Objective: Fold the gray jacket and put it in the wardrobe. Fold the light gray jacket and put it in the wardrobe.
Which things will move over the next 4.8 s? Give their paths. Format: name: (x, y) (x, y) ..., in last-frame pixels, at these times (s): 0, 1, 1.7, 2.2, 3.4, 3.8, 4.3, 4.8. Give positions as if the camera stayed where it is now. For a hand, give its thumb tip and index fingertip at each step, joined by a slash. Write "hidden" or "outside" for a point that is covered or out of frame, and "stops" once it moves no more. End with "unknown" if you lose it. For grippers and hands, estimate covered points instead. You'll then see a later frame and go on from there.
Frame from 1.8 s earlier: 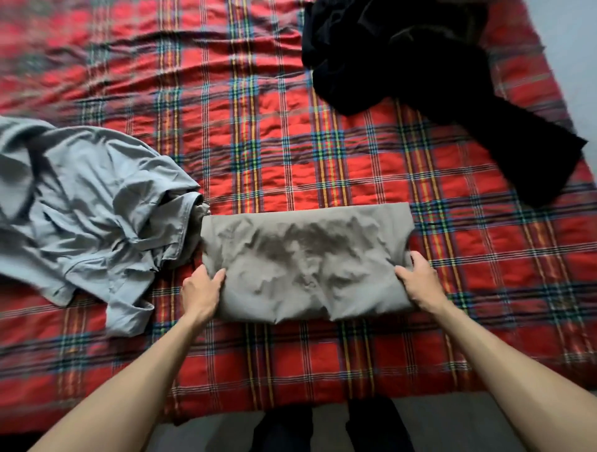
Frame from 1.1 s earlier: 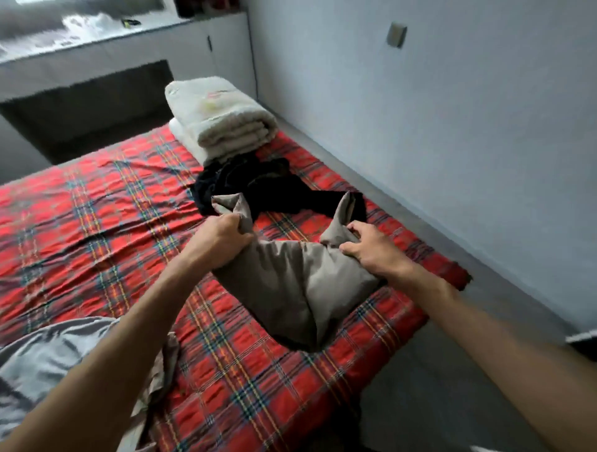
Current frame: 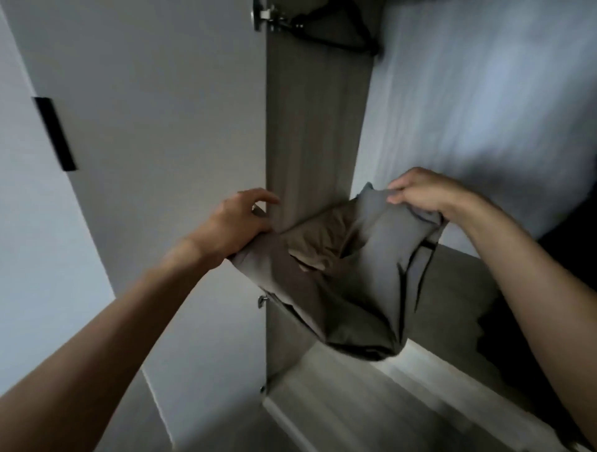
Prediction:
folded gray jacket: (350, 284) (346, 239) (348, 238) (343, 236) hidden hidden hidden hidden
left hand: (269, 220)/(282, 201) (326, 250)/(325, 245) (345, 229)/(323, 220) (346, 246)/(331, 237) outside unknown
right hand: (389, 200)/(386, 206) (394, 202)/(395, 205) (346, 208)/(348, 200) (337, 228)/(335, 219) outside unknown

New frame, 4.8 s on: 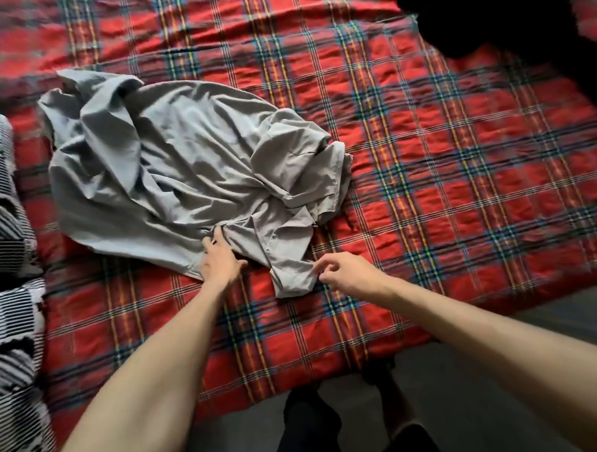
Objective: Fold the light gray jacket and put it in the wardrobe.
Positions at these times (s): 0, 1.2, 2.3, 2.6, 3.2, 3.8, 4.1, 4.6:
light gray hooded jacket: (191, 172) outside hidden hidden outside hidden outside outside

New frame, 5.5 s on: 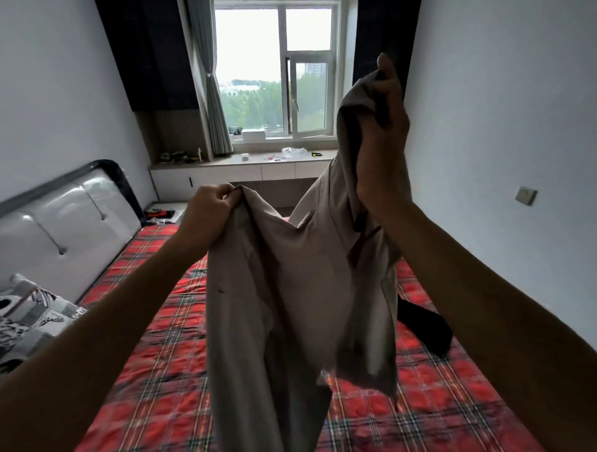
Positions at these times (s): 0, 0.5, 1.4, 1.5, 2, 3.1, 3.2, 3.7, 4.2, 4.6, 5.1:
light gray hooded jacket: (298, 298) (297, 322) (305, 354) (304, 358) (310, 364) (305, 369) (308, 371) (305, 371) (301, 381) stops
left hand: (242, 189)/(247, 199) (262, 232)/(267, 236) (256, 292)/(250, 291) (263, 308)/(250, 305) (265, 389)/(259, 394) (259, 415)/(255, 410) (262, 412)/(259, 412) (247, 400)/(248, 407) outside outside outside
right hand: (352, 112)/(352, 92) (334, 156)/(329, 156) (313, 265)/(314, 260) (304, 283)/(304, 279) (296, 390)/(295, 384) (310, 429)/(317, 411) (317, 436)/(328, 413) outside/(305, 451) outside outside (316, 446)/(323, 431)

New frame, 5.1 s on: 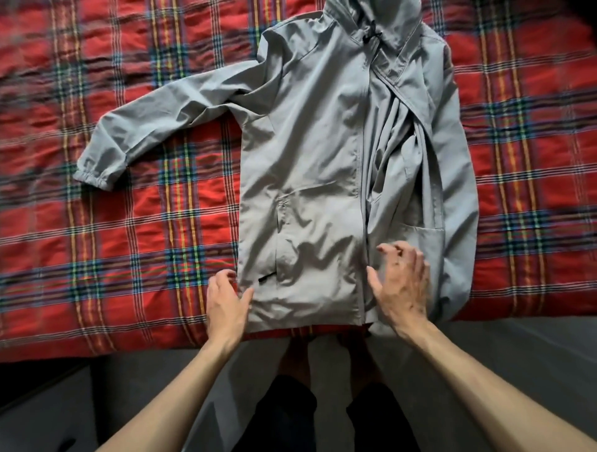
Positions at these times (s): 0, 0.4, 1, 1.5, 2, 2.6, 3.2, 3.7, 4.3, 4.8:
light gray hooded jacket: (350, 172) (352, 175) (359, 164) (369, 161) (383, 141) (394, 153) (406, 154) (377, 167) (368, 181) (373, 193)
left hand: (250, 288)/(237, 278) (349, 244)/(349, 240) (448, 178)/(421, 176) (465, 136)/(436, 138) (443, 88)/(447, 81) (454, 80)/(454, 84) (406, 163)/(404, 160) (254, 300)/(242, 299) (244, 316)/(242, 319) (246, 330)/(247, 345)
right hand: (370, 270)/(385, 250) (412, 252)/(416, 256) (460, 192)/(461, 196) (499, 201)/(504, 187) (564, 103)/(557, 106) (444, 206)/(464, 181) (556, 195)/(548, 176) (397, 315)/(386, 305) (382, 314)/(373, 309) (388, 341)/(380, 333)

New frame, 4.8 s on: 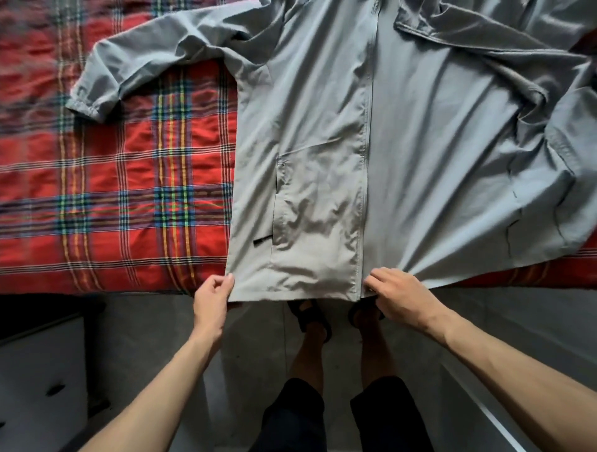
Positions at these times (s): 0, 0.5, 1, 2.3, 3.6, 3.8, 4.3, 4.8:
light gray hooded jacket: (373, 135) (374, 134) (372, 131) (366, 97) (372, 93) (376, 101) (386, 83) (379, 77)
left hand: (230, 273)/(230, 288) (243, 276)/(241, 282) (242, 139)/(233, 150) outside (380, 39)/(381, 15) (390, 31)/(381, 14) outside outside
right hand: (377, 294)/(370, 287) (361, 253)/(370, 254) (347, 147)/(344, 142) outside (441, 47)/(443, 20) (459, 32)/(458, 29) outside (473, 70)/(482, 62)

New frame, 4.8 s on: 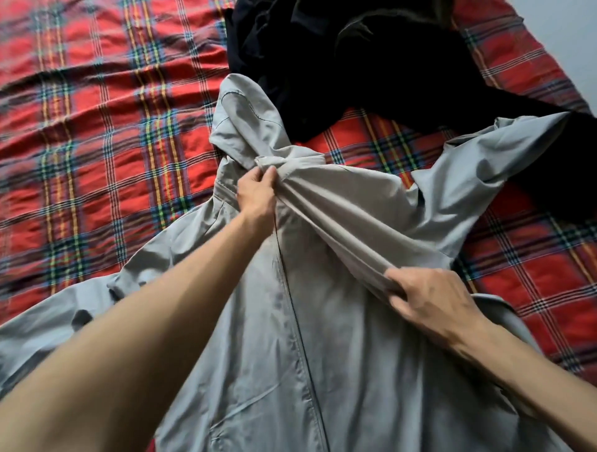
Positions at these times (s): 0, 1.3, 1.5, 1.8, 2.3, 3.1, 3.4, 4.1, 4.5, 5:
light gray hooded jacket: (298, 312) (316, 375) (308, 373) (314, 368) (332, 395) (330, 391) (324, 383) (313, 351) (300, 298) (296, 281)
left hand: (275, 169)/(281, 178) (314, 348)/(278, 330) outside/(298, 446) outside outside outside (336, 441)/(328, 428) (299, 233)/(296, 247) (274, 198)/(271, 206) (273, 200)/(270, 209)
right hand: (391, 299)/(397, 289) outside outside outside outside outside (490, 442)/(483, 444) (392, 224)/(390, 217) (291, 152)/(288, 149) (271, 126)/(281, 125)

